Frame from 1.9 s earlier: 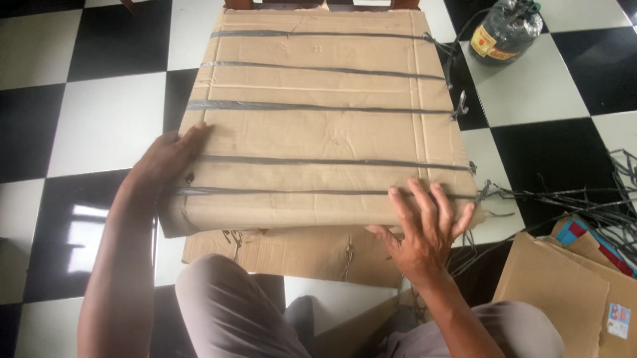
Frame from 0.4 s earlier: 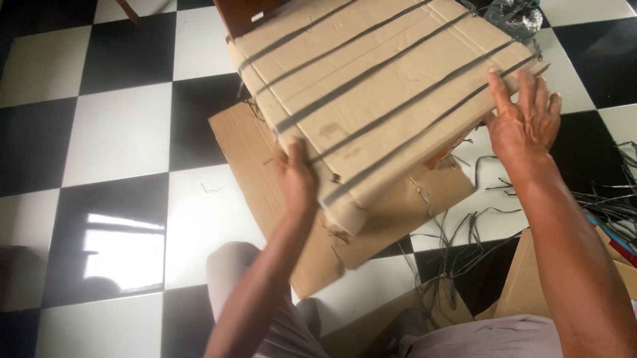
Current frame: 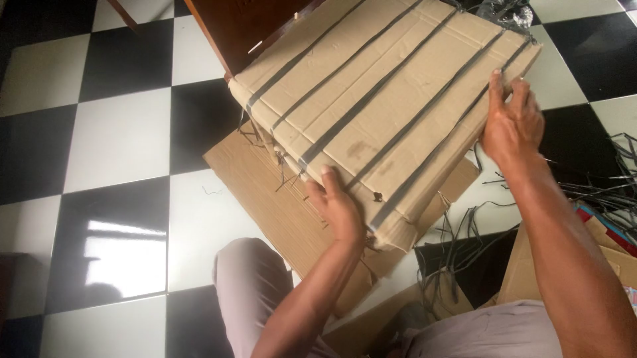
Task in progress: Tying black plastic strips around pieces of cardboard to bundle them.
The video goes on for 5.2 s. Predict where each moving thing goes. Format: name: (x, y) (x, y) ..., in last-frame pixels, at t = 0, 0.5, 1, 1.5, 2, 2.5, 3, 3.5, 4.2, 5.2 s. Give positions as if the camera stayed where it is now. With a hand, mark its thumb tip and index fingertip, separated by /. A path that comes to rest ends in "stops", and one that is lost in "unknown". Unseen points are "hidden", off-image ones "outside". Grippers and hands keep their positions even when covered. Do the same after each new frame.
wooden chair with cardboard-wrapped seat: (378, 104) (371, 117) (375, 109) stops
small plain folded cardboard piece: (523, 273) (523, 273) (523, 273) (601, 329) (603, 332) (626, 348) (595, 331) (595, 331) (598, 332) (550, 291)
left hand: (329, 172)/(328, 169) (333, 176)/(322, 174) (415, 285)/(416, 291) (461, 352)/(454, 349) (455, 344)/(444, 337) (453, 343)/(442, 336) (451, 338)/(441, 332) (452, 340)/(443, 334) (450, 337)/(441, 331) (451, 319)/(442, 314)
right hand: (489, 126)/(497, 71) (462, 181)/(486, 133) (476, 275)/(485, 265) (513, 349)/outside outside outside (512, 344)/(505, 339) (507, 339)/(502, 336) outside (475, 314)/(477, 318)

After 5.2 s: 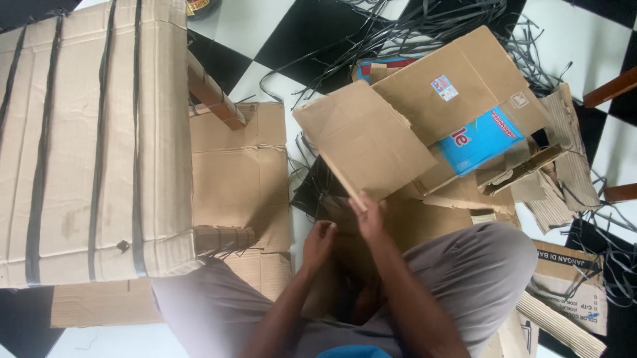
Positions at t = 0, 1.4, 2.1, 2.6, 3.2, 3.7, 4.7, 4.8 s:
small plain folded cardboard piece: (364, 142) (468, 84) stops
large folded cardboard sleeve: (383, 72) (383, 72) (435, 117) (417, 122) (390, 102) (385, 91) (375, 135) (396, 232)
left hand: (334, 225)/(332, 225) (350, 229)/(346, 228) (358, 225)/(356, 224) (406, 258)/(380, 202) (322, 226)/(328, 204) (301, 205)/(316, 191) unknown
right hand: (365, 197)/(370, 197) (403, 216)/(409, 201) (457, 162)/(461, 141) (450, 151)/(447, 131) (394, 148)/(373, 128) (278, 196)/(281, 189) unknown

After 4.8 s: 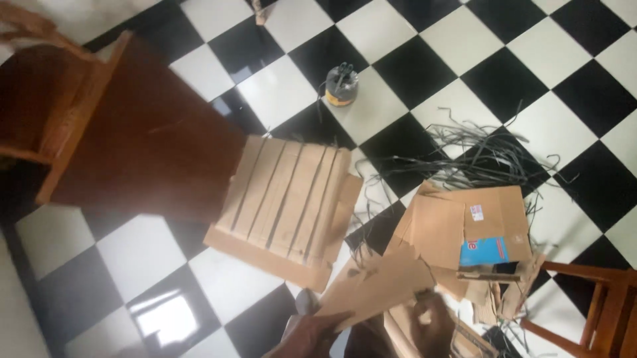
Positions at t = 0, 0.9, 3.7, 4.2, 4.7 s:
large folded cardboard sleeve: (376, 286) (317, 299) outside (70, 335) (97, 257)
left hand: (347, 309)/(326, 309) outside/(283, 340) unknown
right hand: (407, 307)/(417, 305) (345, 319)/(339, 301) outside/(82, 346) (22, 309)/(43, 288) (70, 180)/(58, 170)

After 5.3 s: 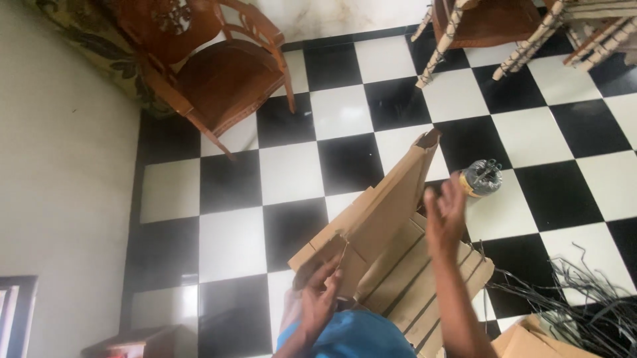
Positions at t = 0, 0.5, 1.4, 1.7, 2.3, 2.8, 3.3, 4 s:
large folded cardboard sleeve: (373, 224) (424, 222) (415, 233) (423, 236) (426, 234) (425, 230) (419, 227) (423, 222)
left hand: (340, 275)/(341, 259) (353, 316)/(348, 274) (346, 310)/(379, 265) (364, 309)/(391, 272) (367, 309)/(394, 266) (377, 297)/(393, 258) (366, 289)/(379, 270) (267, 275)/(264, 269)
right hand: (425, 194)/(450, 175) (387, 277)/(402, 250) (340, 303)/(376, 282) (358, 305)/(386, 281) (357, 300)/(386, 277) (351, 306)/(373, 285) (345, 300)/(373, 279) (318, 338)/(325, 335)

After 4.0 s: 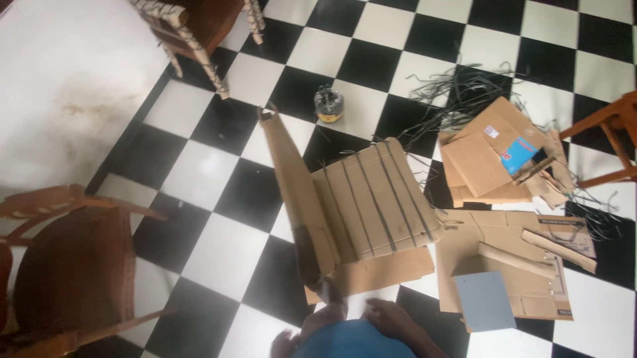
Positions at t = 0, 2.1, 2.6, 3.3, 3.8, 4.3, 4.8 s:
left hand: (299, 334)/(293, 333) (317, 289)/(320, 282) (352, 272)/(346, 270) (396, 245)/(387, 245) (434, 222)/(425, 232) (416, 227)/(408, 230) (433, 214)/(423, 226)

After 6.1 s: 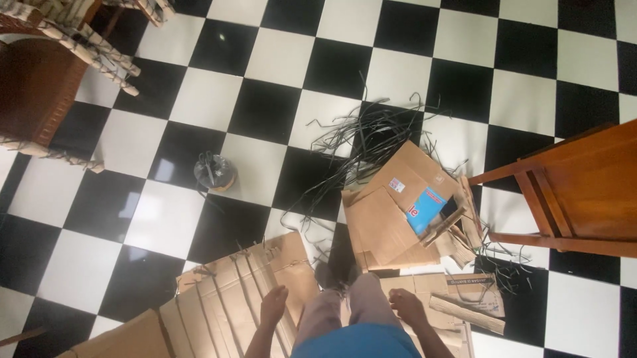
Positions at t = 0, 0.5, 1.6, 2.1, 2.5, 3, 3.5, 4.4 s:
bunch of black plastic strips: hidden hidden (341, 187) (343, 185) (353, 184) (388, 206) (396, 247) (396, 315)
left hand: (286, 290)/(284, 287) (319, 268)/(317, 259) (322, 208)/(318, 203) (326, 203)/(326, 203) (343, 207)/(347, 204) (379, 280)/(372, 280) (379, 327)/(382, 327) (424, 349)/(425, 339)
right hand: (392, 295)/(389, 299) (375, 254)/(373, 255) (381, 231)/(381, 228) (372, 229)/(372, 229) (366, 226)/(368, 225) (385, 234)/(382, 239) (397, 234)/(397, 239) (411, 327)/(399, 338)

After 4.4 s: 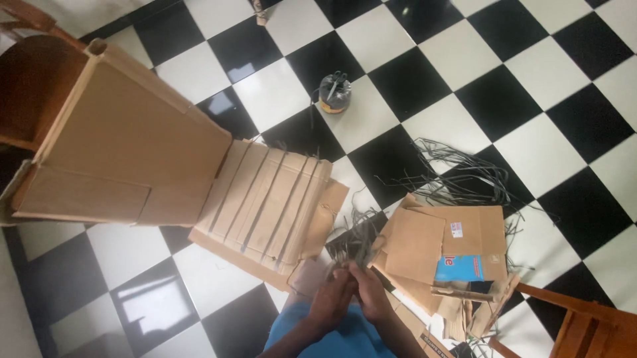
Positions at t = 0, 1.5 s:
bunch of black plastic strips: (350, 249) (249, 231)
left hand: (353, 284)/(357, 283) (208, 307)/(211, 307)
right hand: (356, 263)/(339, 266) (240, 249)/(240, 258)

